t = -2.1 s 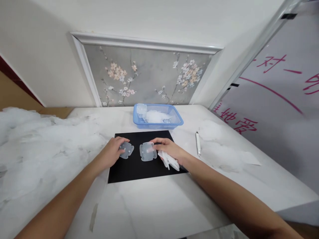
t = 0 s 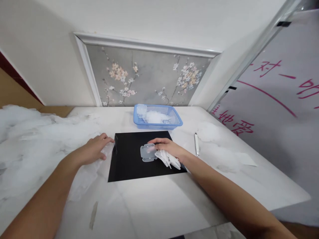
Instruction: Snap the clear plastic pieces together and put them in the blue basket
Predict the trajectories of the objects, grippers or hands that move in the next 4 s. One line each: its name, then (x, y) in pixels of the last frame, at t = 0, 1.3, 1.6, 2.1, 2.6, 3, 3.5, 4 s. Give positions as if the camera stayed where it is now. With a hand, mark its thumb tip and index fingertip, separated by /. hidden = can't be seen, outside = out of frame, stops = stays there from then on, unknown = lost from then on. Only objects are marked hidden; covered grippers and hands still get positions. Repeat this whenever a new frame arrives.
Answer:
bunch of clear plastic pieces: (168, 159) (167, 159) (160, 159) (167, 161) (170, 160) (170, 160) (170, 159) (166, 157)
clear plastic piece: hidden (133, 151) (137, 152) (146, 150) (147, 151) (147, 151) (147, 150) hidden
clear plastic piece: hidden (115, 167) (115, 167) (115, 167) (117, 163) (127, 154) (129, 153) (130, 153)
left hand: (102, 155)/(113, 144) (131, 137)/(134, 139) (127, 132)/(136, 139) (124, 154)/(128, 150) (122, 158)/(119, 157) (132, 147)/(128, 146) (133, 144)/(131, 143) (133, 142)/(132, 143)
right hand: (153, 148)/(149, 144) (152, 146)/(149, 143) (148, 154)/(148, 148) (150, 148)/(149, 147) (153, 149)/(149, 145) (154, 149)/(149, 145) (152, 148)/(149, 145) (152, 141)/(153, 146)

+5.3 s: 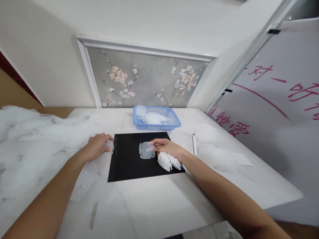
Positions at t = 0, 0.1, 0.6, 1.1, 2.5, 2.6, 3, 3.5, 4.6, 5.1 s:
bunch of clear plastic pieces: (168, 161) (169, 161) (169, 161) (158, 161) (170, 162) (170, 162) (170, 162) (170, 162) hidden hidden
clear plastic piece: hidden hidden (129, 151) (135, 150) (146, 150) (147, 150) (147, 150) (147, 150) hidden hidden
stack of clear plastic pieces: hidden hidden hidden hidden (123, 155) (124, 154) (125, 155) (126, 156) (131, 152) (133, 150)
left hand: (109, 147)/(113, 143) (109, 147)/(110, 146) (132, 144)/(129, 148) (130, 137)/(137, 142) (132, 145)/(130, 142) (132, 146)/(130, 142) (131, 151)/(131, 143) (128, 153)/(131, 145) (130, 148)/(132, 142) (135, 151)/(135, 140)
right hand: (153, 151)/(150, 145) (153, 152)/(149, 145) (152, 152)/(149, 145) (146, 156)/(145, 147) (160, 157)/(149, 145) (160, 156)/(149, 144) (161, 156)/(149, 143) (161, 156)/(148, 144) (139, 137)/(139, 132) (153, 140)/(149, 138)

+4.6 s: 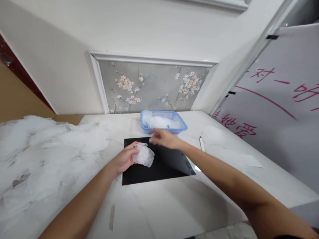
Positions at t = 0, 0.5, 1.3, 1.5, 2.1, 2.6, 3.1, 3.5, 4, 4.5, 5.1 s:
stack of clear plastic pieces: (144, 155) (145, 153) (142, 148) (143, 148) (146, 149) (146, 150) (152, 151) (150, 149) (148, 145) (145, 145) (144, 144)
small bunch of clear plastic pieces: hidden (160, 147) (157, 147) (162, 144) (162, 149) (164, 148) (160, 154) (166, 152) (167, 152) (176, 157) (177, 157)
left hand: (142, 151)/(144, 145) (147, 154)/(146, 143) (141, 148)/(142, 141) (143, 147)/(143, 139) (145, 145)/(145, 140) (146, 147)/(145, 141) (156, 155)/(150, 142) (152, 147)/(149, 142) (144, 140)/(147, 141) (143, 149)/(144, 140) (144, 148)/(143, 140)
right hand: (149, 140)/(149, 135) (163, 143)/(159, 141) (164, 152)/(157, 149) (164, 142)/(163, 143) (166, 139)/(162, 140) (163, 152)/(161, 139) (158, 152)/(154, 147) (165, 145)/(163, 149) (158, 150)/(156, 151) (164, 148)/(159, 144) (165, 147)/(160, 144)

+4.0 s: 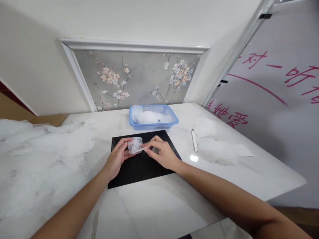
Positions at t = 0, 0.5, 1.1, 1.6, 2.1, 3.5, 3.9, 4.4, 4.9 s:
small bunch of clear plastic pieces: (155, 151) (165, 155) (166, 155) (159, 147) (156, 151) (167, 155) (160, 152) (165, 154) (169, 155)
clear plastic piece: hidden hidden hidden hidden hidden (124, 149) (138, 147) (141, 150) (149, 146)
left hand: (129, 140)/(133, 140) (130, 149)/(131, 140) (130, 148)/(129, 139) (137, 153)/(134, 141) (139, 157)/(134, 135) (124, 151)/(123, 150) (139, 144)/(139, 139) (139, 153)/(140, 137) (124, 158)/(130, 149)
right hand: (145, 149)/(143, 150) (153, 146)/(148, 143) (153, 145)/(148, 143) (151, 153)/(148, 140) (148, 155)/(143, 138) (151, 142)/(153, 142) (149, 145)/(161, 144) (149, 153)/(140, 149) (154, 145)/(153, 146)

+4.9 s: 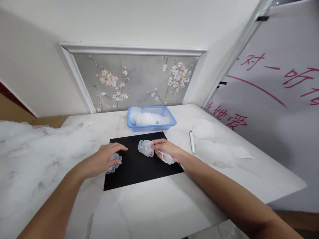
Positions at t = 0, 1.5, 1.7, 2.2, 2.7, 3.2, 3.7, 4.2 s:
small bunch of clear plastic pieces: (166, 157) (168, 155) (162, 153) (153, 152) (150, 155) (163, 159) (159, 159) (153, 165)
clear plastic piece: (114, 163) (125, 146) (131, 151) (134, 153) (136, 155) (144, 151) hidden hidden
clear plastic piece: hidden hidden hidden hidden hidden (114, 162) (127, 154) (134, 156)
left hand: (120, 160)/(127, 151) (122, 141)/(122, 140) (128, 145)/(129, 143) (126, 140)/(134, 145) (130, 142)/(140, 147) (117, 163)/(120, 158) (131, 146)/(127, 143) (127, 140)/(135, 141)
right hand: (151, 147)/(150, 148) (152, 136)/(154, 145) (152, 140)/(160, 143) (147, 156)/(138, 145) (143, 158)/(134, 148) (147, 146)/(148, 145) (145, 150)/(157, 149) (143, 159)/(136, 158)

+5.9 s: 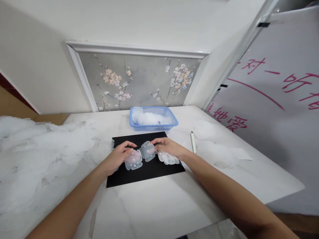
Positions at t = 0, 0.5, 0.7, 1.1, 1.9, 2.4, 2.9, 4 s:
small bunch of clear plastic pieces: (168, 158) (163, 156) (157, 157) (162, 162) (168, 161) (168, 160) (158, 158) (169, 157)
clear plastic piece: (133, 159) (134, 158) (135, 156) (144, 156) (147, 154) (148, 154) hidden hidden
clear plastic piece: hidden hidden hidden (114, 165) (125, 159) (132, 155) (135, 154) (150, 150)
left hand: (137, 148)/(136, 147) (134, 147)/(135, 144) (131, 140)/(136, 142) (127, 155)/(131, 151) (129, 149)/(125, 150) (131, 146)/(133, 144) (129, 139)/(136, 143) (119, 156)/(116, 156)
right hand: (153, 150)/(149, 147) (150, 146)/(161, 150) (148, 156)/(148, 154) (148, 151)/(146, 149) (156, 153)/(147, 146) (154, 151)/(148, 145) (152, 150)/(155, 151) (155, 149)/(150, 145)

